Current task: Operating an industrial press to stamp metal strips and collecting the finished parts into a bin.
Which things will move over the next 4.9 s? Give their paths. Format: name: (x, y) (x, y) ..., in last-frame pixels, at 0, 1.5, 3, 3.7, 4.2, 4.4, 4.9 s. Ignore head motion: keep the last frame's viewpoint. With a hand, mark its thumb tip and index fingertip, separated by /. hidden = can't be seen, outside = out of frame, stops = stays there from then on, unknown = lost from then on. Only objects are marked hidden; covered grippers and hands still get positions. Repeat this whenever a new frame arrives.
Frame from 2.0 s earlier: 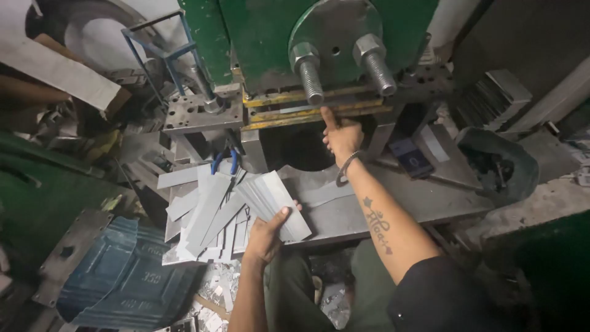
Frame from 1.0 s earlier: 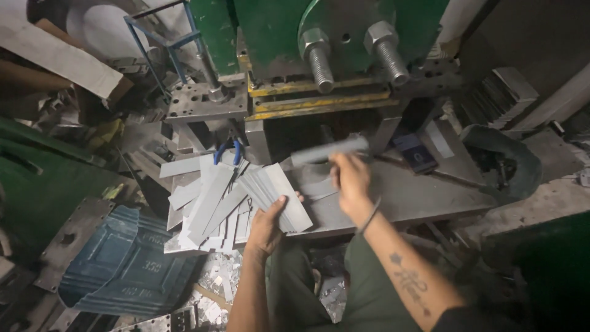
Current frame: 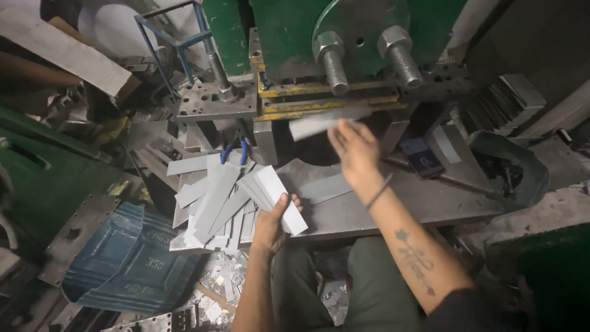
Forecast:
gray metal strip: (329, 122) (331, 99) (331, 184) stops
gray metal strip: hidden hidden (299, 199) (320, 99) (329, 101) (329, 100) (334, 136)
left hand: (284, 196)/(290, 195) (286, 199)/(292, 190) (294, 206)/(293, 195) (289, 202)/(291, 195) (284, 197)/(290, 193) (282, 194)/(289, 191) (288, 200)/(295, 189)
right hand: (340, 127)/(343, 127) (341, 101)/(342, 103) (306, 190)/(304, 192) (326, 103)/(328, 103) (336, 103)/(340, 105) (336, 102)/(338, 104) (341, 110)/(342, 103)

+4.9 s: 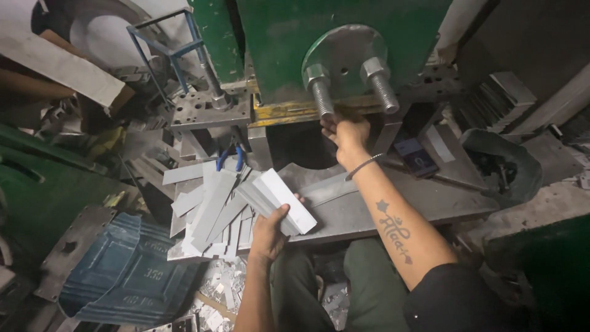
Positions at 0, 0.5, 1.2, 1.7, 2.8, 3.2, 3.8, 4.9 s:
gray metal strip: (330, 142) (336, 174) (329, 190) (329, 190) (329, 190) (329, 190) hidden hidden
gray metal strip: hidden hidden (328, 127) (320, 106) (328, 125) (331, 132) (335, 191) (335, 191)
gray metal strip: hidden hidden hidden hidden hidden hidden (301, 208) (319, 107)
right hand: (336, 116)/(338, 108) (342, 179)/(342, 179) (331, 135)/(335, 135) (327, 109)/(327, 108) (330, 117)/(332, 119) (337, 138)/(341, 142) (314, 203)/(315, 206) (322, 112)/(325, 112)

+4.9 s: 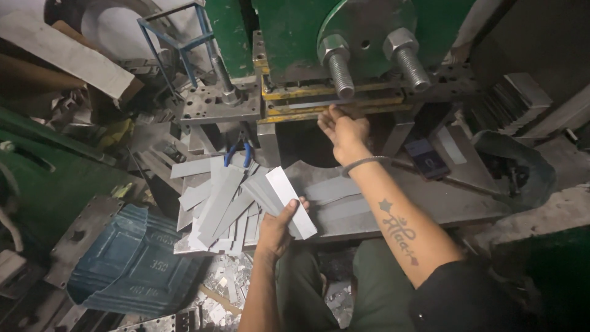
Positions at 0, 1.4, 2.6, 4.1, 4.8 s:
gray metal strip: (327, 103) hidden (341, 189) stops
right hand: (331, 109)/(334, 108) (343, 113)/(347, 105) (340, 119)/(339, 120) (339, 108)/(339, 113) (348, 115)/(346, 113)

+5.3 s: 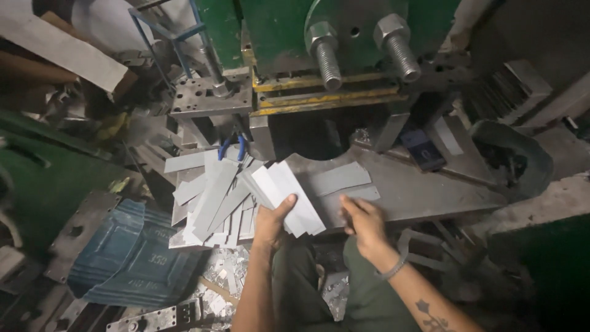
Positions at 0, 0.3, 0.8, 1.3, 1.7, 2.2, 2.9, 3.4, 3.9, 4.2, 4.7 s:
fanned bunch of metal strips: (285, 196) (282, 196) (282, 198) (285, 196) (284, 196) (283, 196) (276, 193) (271, 195) (272, 196) (271, 196) (276, 193)
gray metal strip: (302, 196) (311, 186) (321, 95) (325, 94) (323, 93) (326, 130) (331, 180) stops
gray metal strip: hidden hidden hidden hidden hidden hidden (296, 199) (328, 113) (321, 92) (324, 93) (326, 124)
right hand: (345, 202)/(344, 204) (308, 189)/(310, 191) (327, 99)/(326, 97) (331, 94)/(333, 100) (329, 94)/(334, 104) (336, 93)/(335, 93) (335, 196)/(335, 206) (331, 117)/(336, 122) (329, 95)/(332, 96) (333, 96)/(337, 96) (336, 101)/(338, 99)

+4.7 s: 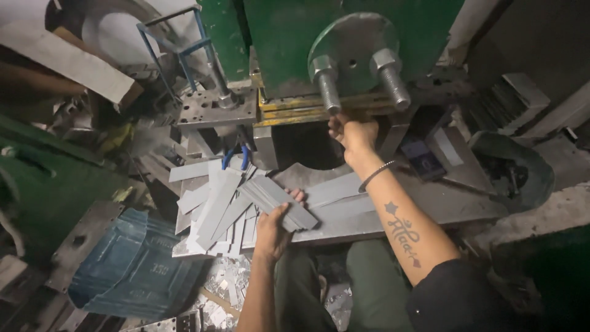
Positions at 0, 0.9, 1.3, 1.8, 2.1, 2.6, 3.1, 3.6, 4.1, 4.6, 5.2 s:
gray metal strip: (329, 136) (334, 190) (334, 190) (334, 190) (334, 190) (334, 190) (334, 190) (334, 190) hidden hidden hidden
gray metal strip: hidden (298, 201) (303, 194) (319, 108) (322, 107) (318, 106) (324, 105) (335, 153) (346, 198) (349, 206) (349, 206)
gray metal strip: hidden hidden hidden hidden hidden hidden hidden hidden (288, 201) (306, 206) (326, 109)
left hand: (286, 205)/(287, 192) (293, 207)/(286, 196) (295, 206)/(293, 200) (291, 205)/(291, 201) (291, 204)/(291, 200) (292, 205)/(291, 201) (290, 203)/(292, 200) (284, 201)/(291, 198) (285, 204)/(285, 196) (296, 206)/(296, 200) (280, 199)/(292, 202)
right hand: (337, 114)/(339, 113) (353, 206)/(352, 210) (307, 185)/(307, 186) (332, 111)/(334, 107) (331, 114)/(333, 110) (328, 109)/(328, 109) (336, 108)/(338, 112) (344, 116)/(343, 109) (353, 203)/(352, 202) (309, 202)/(308, 205) (336, 115)/(335, 114)

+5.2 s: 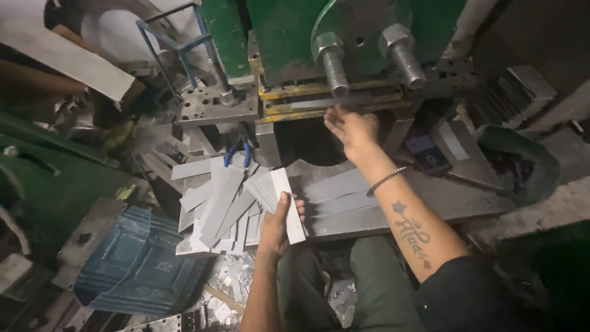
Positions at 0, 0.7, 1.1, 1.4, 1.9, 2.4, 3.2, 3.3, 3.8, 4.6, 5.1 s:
fanned bunch of metal strips: (278, 199) (280, 199) (284, 199) (285, 200) (286, 198) (293, 197) (281, 199) stops
gray metal strip: (330, 102) (332, 102) (334, 101) (336, 103) (339, 107) (341, 188) stops
gray metal strip: hidden hidden hidden hidden hidden (309, 198) (322, 102) (323, 103) (324, 100) (329, 102) hidden
left hand: (283, 195)/(295, 197) (281, 194)/(295, 195) (293, 203)/(296, 189) (298, 204)/(296, 190) (298, 203)/(297, 193) (305, 204)/(301, 194) (297, 202)/(296, 194) stops
right hand: (339, 109)/(338, 107) (342, 100)/(342, 103) (343, 100)/(343, 104) (342, 100)/(342, 103) (353, 114)/(351, 112) (346, 195)/(345, 201) (331, 104)/(331, 104) (327, 104)/(327, 106) (333, 101)/(335, 103) (337, 103)/(338, 107) (342, 105)/(342, 103)

